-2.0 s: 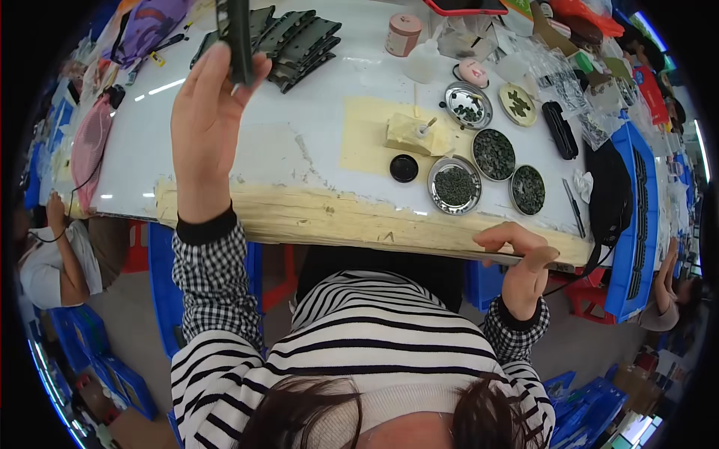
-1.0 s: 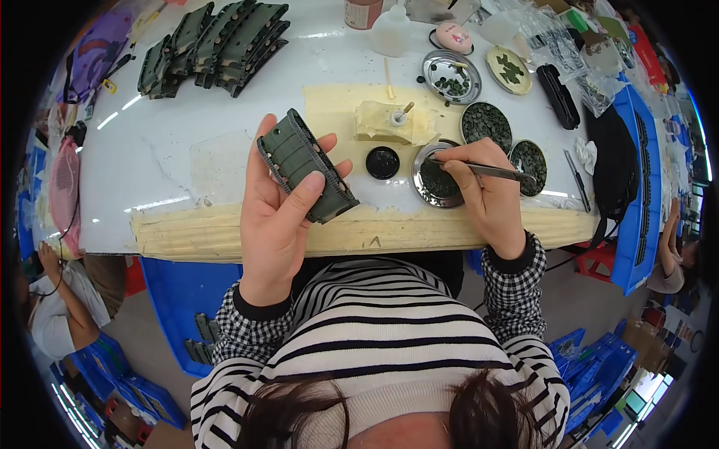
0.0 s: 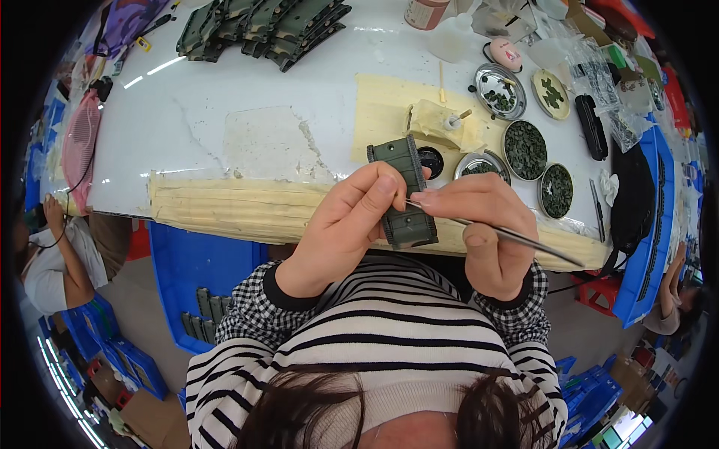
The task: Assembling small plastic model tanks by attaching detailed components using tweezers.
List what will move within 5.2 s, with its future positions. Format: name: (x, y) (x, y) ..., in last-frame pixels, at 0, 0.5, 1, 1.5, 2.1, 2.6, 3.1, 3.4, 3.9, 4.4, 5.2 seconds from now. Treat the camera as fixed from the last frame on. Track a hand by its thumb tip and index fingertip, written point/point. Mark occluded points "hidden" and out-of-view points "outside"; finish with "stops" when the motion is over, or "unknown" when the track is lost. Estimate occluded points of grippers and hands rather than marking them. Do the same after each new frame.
green camouflage model tank hull: (402, 193) (395, 190) (390, 189) (338, 170) (339, 175) (350, 182) (349, 183) (349, 184) (351, 186) (358, 187) (358, 191)
metal tweezers: (497, 231) (488, 221) (482, 226) (495, 186) (513, 210) (492, 216) (489, 223) (485, 227) (482, 250) (484, 260) (477, 265)
left hand: (386, 172)/(401, 202) (378, 175)/(396, 200) (375, 176)/(393, 202) (355, 180)/(343, 125) (336, 169)/(339, 142) (347, 176)/(353, 145) (347, 175)/(353, 146) (349, 177)/(352, 147) (348, 180)/(353, 146) (347, 181)/(360, 142) (345, 184)/(360, 147)
right hand: (444, 232)/(431, 203) (429, 224)/(418, 197) (424, 224)/(413, 197) (460, 170)/(451, 165) (486, 192)/(466, 181) (446, 207)/(429, 193) (439, 210)/(426, 194) (433, 214)/(423, 196) (429, 237)/(422, 210) (434, 252)/(429, 219) (433, 244)/(424, 223)

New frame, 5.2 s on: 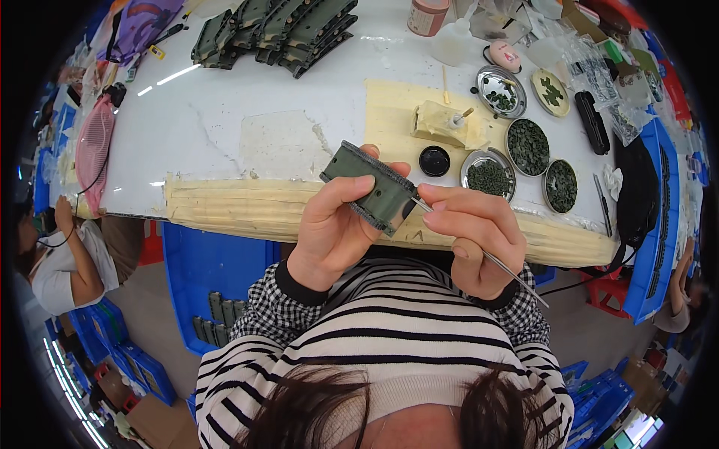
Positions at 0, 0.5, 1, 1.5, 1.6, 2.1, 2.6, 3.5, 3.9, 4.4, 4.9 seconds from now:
green camouflage model tank hull: (370, 187) (370, 188) (373, 189) (361, 182) (370, 183) (380, 190) (382, 170) (334, 156) (275, 211) (279, 217) (290, 214)
metal tweezers: (484, 253) (486, 255) (488, 257) (541, 194) (536, 189) (531, 185) (529, 190) (504, 272) (461, 290) (396, 251) (399, 257)
left hand: (357, 180)/(370, 146) (357, 182)/(366, 145) (359, 185)/(369, 147) (367, 180)/(370, 145) (379, 184)/(376, 143) (383, 181)/(367, 130) (357, 138)/(381, 153) (275, 125)/(310, 130) (199, 194)/(230, 202) (206, 200)/(234, 209) (221, 195)/(256, 200)
right hand: (442, 234)/(432, 212) (446, 230)/(435, 215) (451, 235)/(439, 219) (516, 174)/(507, 170) (511, 170)/(505, 166) (506, 167)/(501, 164) (494, 174)/(477, 171) (483, 274)/(468, 249) (433, 296)/(422, 283) (378, 266)/(375, 263) (383, 272)/(377, 267)

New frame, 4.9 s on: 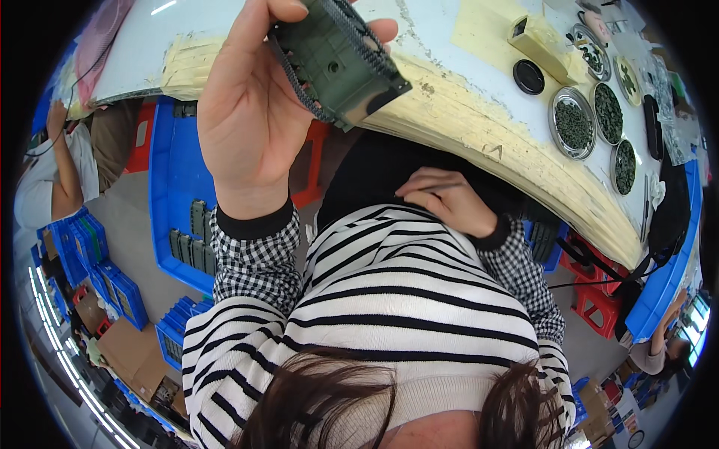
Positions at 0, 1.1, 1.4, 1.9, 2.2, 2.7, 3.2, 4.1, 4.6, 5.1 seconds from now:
green camouflage model tank hull: (334, 58) (502, 115) (499, 124) (495, 131) (490, 137) (486, 140) (410, 54) (429, 38) (444, 47) (453, 48)
metal tweezers: (433, 189) (614, 134) (614, 138) (615, 134) (612, 141) (614, 139) (589, 116) (631, 150) (607, 152) (602, 162)
left hand: (234, 17)/(291, 17) (489, 45)/(486, 96) (489, 52)/(486, 102) (490, 62)/(483, 111) (489, 67)/(482, 116) (488, 77)/(488, 114) (402, 34)/(405, 4) (412, 17)/(432, 5) (443, 33)/(450, 16) (447, 31)/(457, 18)
right hand: (409, 202)/(403, 195) (559, 116)/(552, 85) (559, 116)/(549, 86) (566, 117)/(547, 93) (560, 124)/(544, 100) (579, 115)/(547, 104) (554, 85)/(542, 82) (624, 128)/(569, 102) (560, 123)/(545, 101) (550, 127)/(540, 101)

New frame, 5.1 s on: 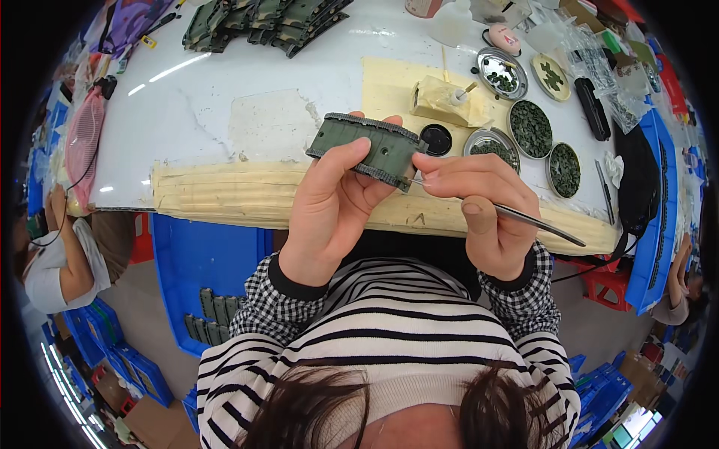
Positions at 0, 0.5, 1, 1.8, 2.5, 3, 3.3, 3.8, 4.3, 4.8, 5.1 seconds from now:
green camouflage model tank hull: (366, 149) (365, 150) (368, 153) (379, 155) (375, 154) (374, 147) (348, 105) (351, 108) (408, 197) (374, 164) (362, 178)
metal tweezers: (499, 209) (492, 218) (488, 239) (485, 258) (483, 259) (534, 242) (553, 223) (536, 237) (603, 202) (532, 133) (528, 135)
left hand: (356, 141)/(366, 115) (353, 141)/(364, 116) (349, 146)/(366, 111) (362, 147)/(377, 113) (359, 146)/(374, 109) (332, 132)/(364, 91) (280, 110)/(363, 94) (292, 103)/(379, 100) (356, 172)/(387, 142) (333, 167)/(352, 148) (338, 189)/(367, 145)
right hand: (445, 199)/(432, 182) (433, 210)/(426, 186) (426, 253)/(426, 201) (436, 263)/(426, 214) (434, 264)/(425, 212) (521, 276)/(489, 202) (570, 259)/(533, 174) (534, 246)/(509, 177) (601, 156)/(581, 145) (538, 137)/(533, 123) (537, 138)/(532, 125)

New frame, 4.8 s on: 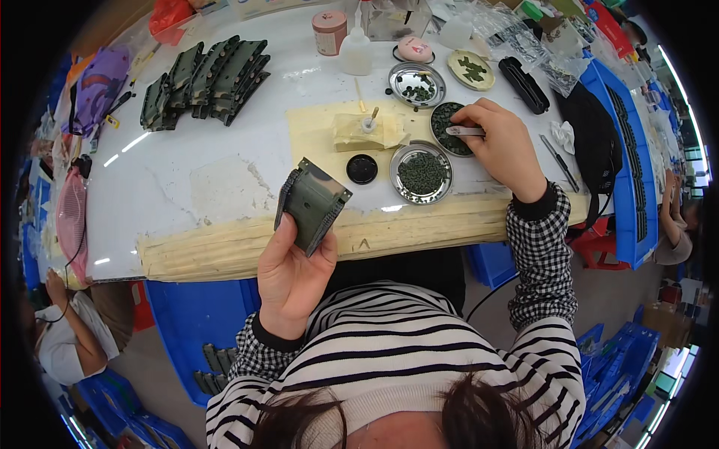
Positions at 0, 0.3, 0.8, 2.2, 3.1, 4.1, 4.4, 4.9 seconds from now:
green camouflage model tank hull: (311, 205) (300, 221) (306, 234) (336, 203) (335, 221) (340, 223) (338, 225) (343, 236)
metal tweezers: (463, 131) (460, 135) (467, 132) (422, 211) (413, 211) (394, 234) (400, 243) (421, 251)
left hand: (277, 216)/(289, 196) (280, 235)/(300, 191) (291, 235)/(312, 200) (322, 176)/(349, 178) (339, 229)/(319, 164) (337, 246)/(289, 173) (338, 246)/(284, 173) (340, 256)/(285, 180)
right hand: (470, 133)/(462, 121) (470, 135)/(461, 124) (464, 135)/(461, 124) (362, 189)/(360, 172) (380, 177)/(370, 164) (374, 190)/(366, 178) (375, 198)/(356, 183) (381, 213)/(366, 196)

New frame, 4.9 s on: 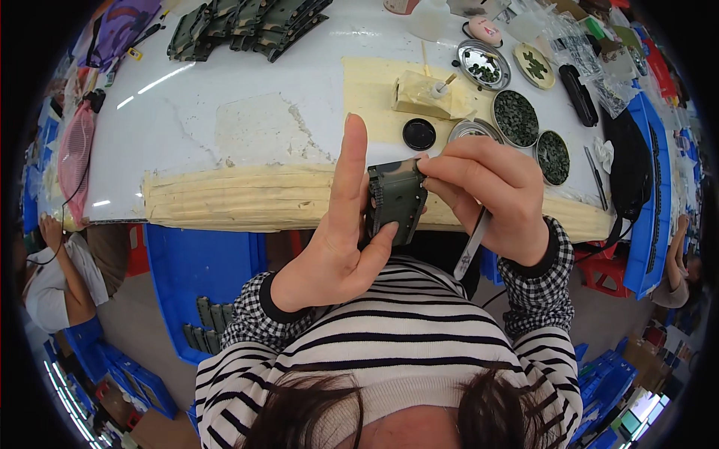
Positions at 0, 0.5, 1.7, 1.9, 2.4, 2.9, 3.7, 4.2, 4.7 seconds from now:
green camouflage model tank hull: (394, 201) (380, 181) (385, 188) (397, 201) (411, 203) (419, 207) (409, 208) (431, 201) (422, 214)
metal tweezers: (477, 233) (473, 239) (539, 151) (535, 213) (495, 242) (494, 248) (566, 162) (484, 255) (482, 270)
left hand: (382, 223)/(342, 126) (374, 180)/(327, 98) (388, 193)/(339, 106) (399, 205)/(355, 109) (398, 217)/(361, 120) (416, 223)/(367, 123) (413, 213)/(399, 140) (439, 202)/(445, 203) (419, 188)/(435, 210)
right hand: (439, 185)/(433, 162) (416, 201)/(420, 165) (531, 131)/(533, 120) (497, 165)/(503, 147) (456, 191)/(454, 173) (479, 193)/(477, 176) (562, 163)/(565, 156) (470, 210)/(475, 195) (454, 226)/(447, 198)

